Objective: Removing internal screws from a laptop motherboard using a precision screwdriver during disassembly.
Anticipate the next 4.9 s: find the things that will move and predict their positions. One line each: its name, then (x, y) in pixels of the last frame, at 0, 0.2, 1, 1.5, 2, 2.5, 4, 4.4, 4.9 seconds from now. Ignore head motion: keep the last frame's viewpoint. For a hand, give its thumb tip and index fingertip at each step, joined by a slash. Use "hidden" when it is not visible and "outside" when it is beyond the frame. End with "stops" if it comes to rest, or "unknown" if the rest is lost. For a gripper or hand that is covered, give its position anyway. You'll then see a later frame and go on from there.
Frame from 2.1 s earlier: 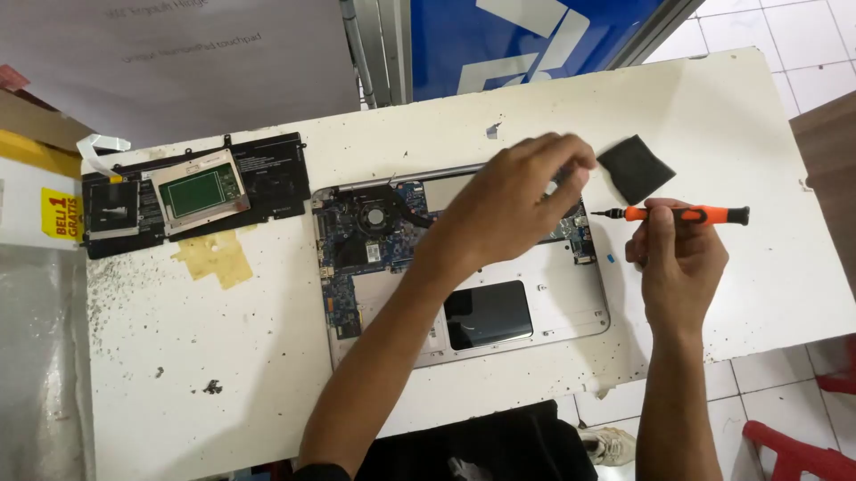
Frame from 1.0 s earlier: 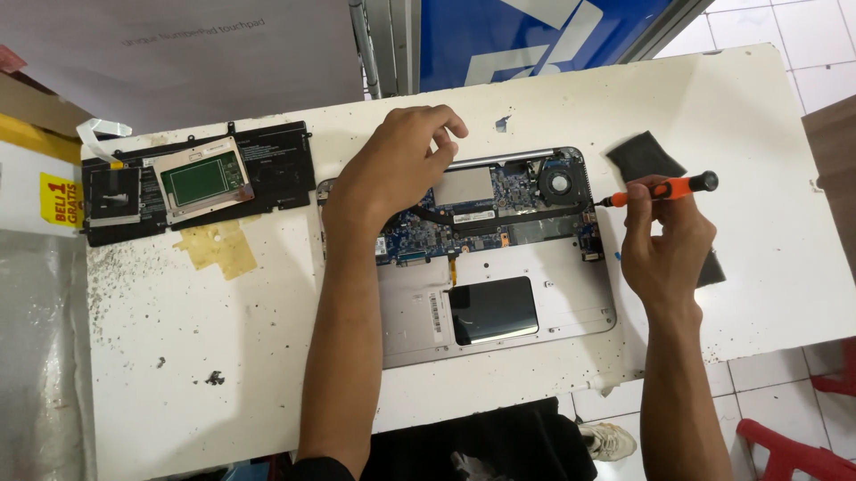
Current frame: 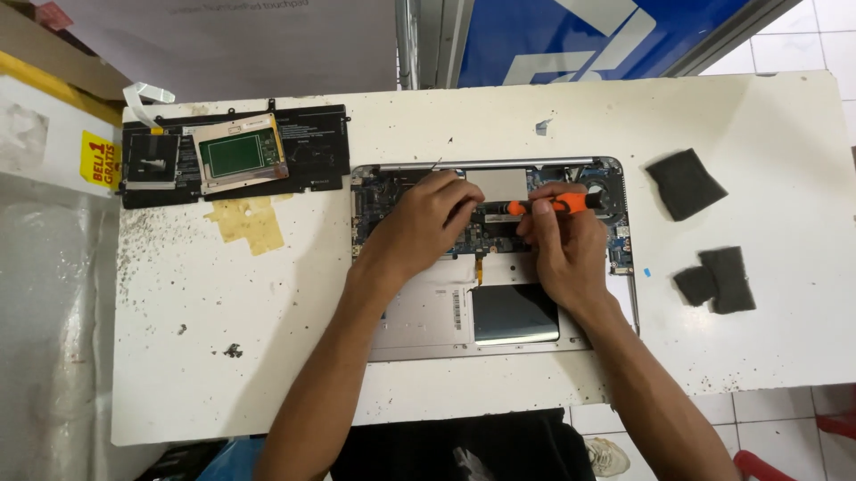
orange and black precision screwdriver: (538, 206) (536, 205) (532, 207) (532, 207) (524, 206) (504, 190) hidden hidden (488, 208)
left hand: (474, 203)/(482, 201) (473, 204)/(479, 202) (472, 211)/(478, 208) (472, 211)/(477, 209) (474, 214)/(476, 211) (471, 211)/(473, 209) (474, 216)/(468, 212) (475, 219)/(465, 205) (476, 218)/(472, 210)
right hand: (543, 202)/(534, 201) (543, 200)/(533, 199) (538, 204)/(531, 201) (539, 204)/(532, 200) (523, 202)/(520, 194) (487, 200)/(519, 161) (518, 208)/(503, 192) (505, 234)/(478, 201) (527, 234)/(523, 215)

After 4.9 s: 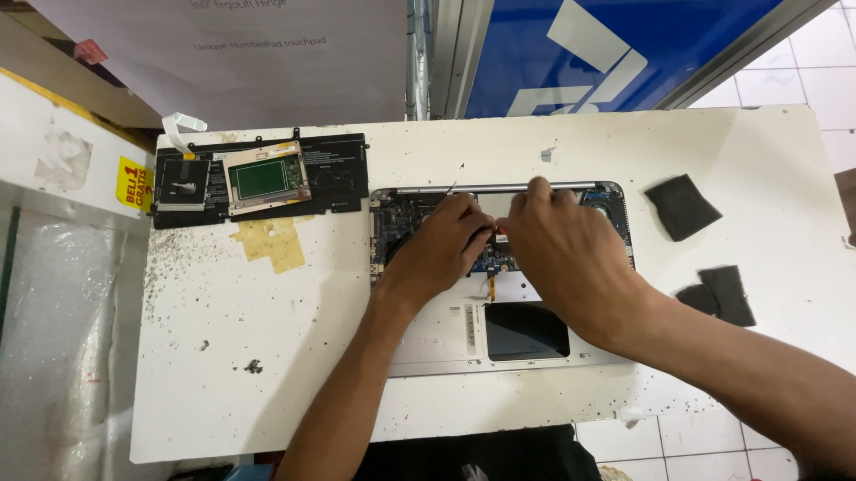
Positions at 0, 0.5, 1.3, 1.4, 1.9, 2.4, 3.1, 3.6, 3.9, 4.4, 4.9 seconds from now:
orange and black precision screwdriver: (507, 224) (505, 227) hidden hidden hidden hidden hidden hidden (517, 230) (540, 226) (572, 223)
right hand: (543, 248)/(540, 231) (549, 252)/(539, 239) (527, 240)/(524, 226) (541, 251)/(542, 240) (536, 249)/(540, 235) (520, 248)/(505, 229) (546, 256)/(529, 235) (524, 258)/(506, 232) (557, 245)/(539, 228) (552, 226)/(552, 223) (580, 226)/(574, 215)

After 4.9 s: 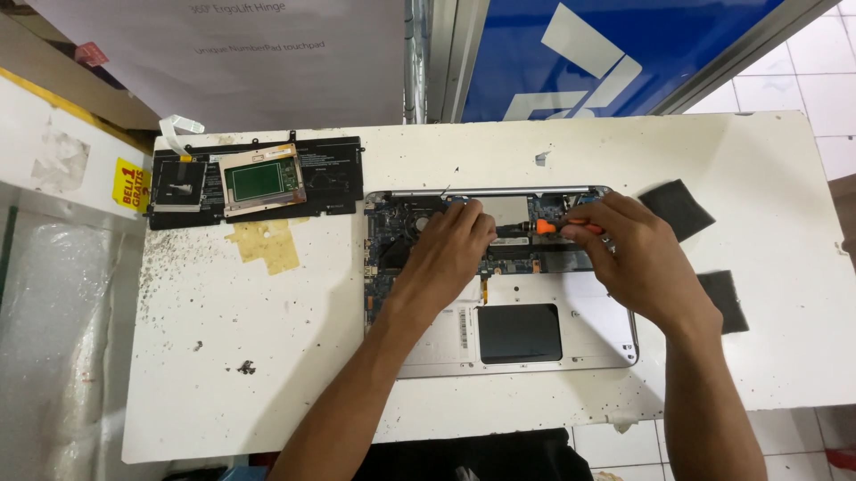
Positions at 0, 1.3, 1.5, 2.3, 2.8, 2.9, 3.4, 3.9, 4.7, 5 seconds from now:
orange and black precision screwdriver: (562, 227) (612, 200) (610, 200) (609, 199) (612, 202) (613, 202) (615, 202) (617, 202) (611, 202) (587, 221)
right hand: (570, 230)/(564, 219) (621, 192)/(613, 193) (619, 194)/(613, 194) (619, 194)/(611, 193) (622, 198)/(614, 196) (623, 198)/(615, 196) (623, 200)/(616, 195) (625, 199)/(619, 196) (618, 200)/(616, 198) (585, 223)/(587, 219)

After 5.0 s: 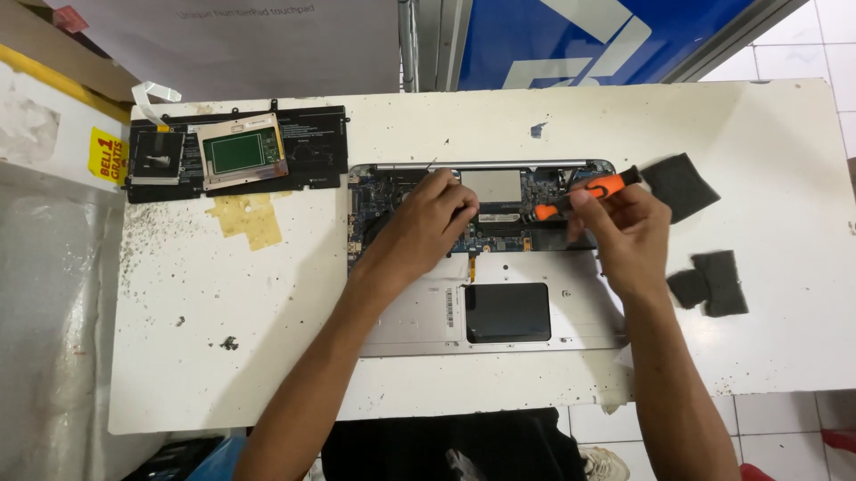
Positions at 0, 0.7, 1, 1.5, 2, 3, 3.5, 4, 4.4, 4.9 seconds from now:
orange and black precision screwdriver: (578, 198) (535, 198) (536, 197) (533, 198) (531, 199) (480, 198) (482, 198) (495, 199) (504, 205) (512, 200)
left hand: (475, 210)/(468, 211) (469, 206)/(467, 207) (461, 210)/(466, 213) (451, 211)/(466, 214) (451, 212)/(461, 220) (443, 217)/(469, 208) (453, 212)/(452, 224) (444, 223)/(463, 221) (427, 220)/(464, 212) (463, 207)/(457, 202)
right hand: (575, 199)/(578, 195) (544, 195)/(541, 193) (544, 193)/(541, 191) (543, 194)/(540, 193) (539, 197)/(538, 195) (480, 197)/(504, 201) (536, 200)/(486, 190) (499, 218)/(501, 178) (495, 207)/(542, 211) (511, 208)/(532, 191)

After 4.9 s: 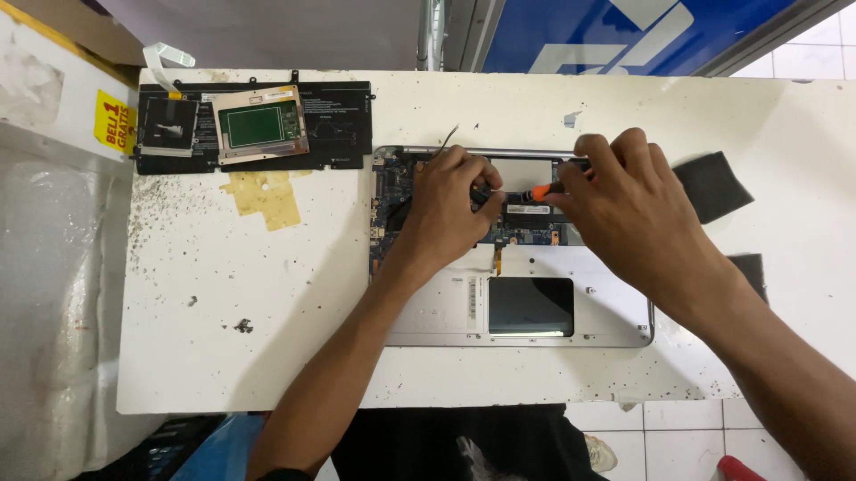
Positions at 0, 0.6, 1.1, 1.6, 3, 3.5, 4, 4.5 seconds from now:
orange and black precision screwdriver: (556, 188) (563, 197) (566, 195) (565, 197) (568, 205) (568, 208) (572, 213) (571, 216)
left hand: (500, 193)/(495, 188) (503, 195)/(497, 186) (504, 190)/(501, 190) (503, 193)/(505, 191) (506, 193)/(505, 194) (507, 196)/(503, 202) (506, 205)/(513, 205) (492, 209)/(505, 191)
right hand: (555, 197)/(579, 180) (566, 207)/(574, 189) (572, 205)/(576, 185) (567, 208)/(572, 185) (560, 207)/(573, 198) (558, 216)/(569, 203) (562, 217)/(575, 206) (563, 217)/(576, 212)

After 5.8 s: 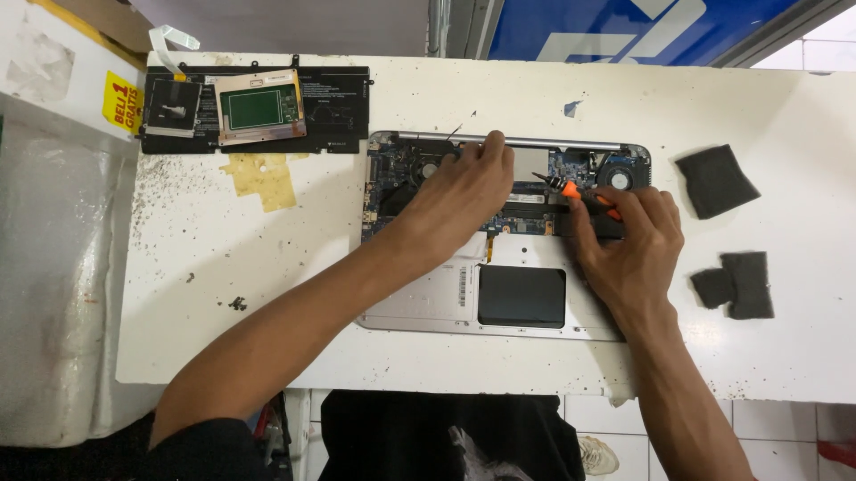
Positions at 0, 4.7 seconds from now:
left hand: (476, 183)/(484, 167) (490, 171)/(486, 175)

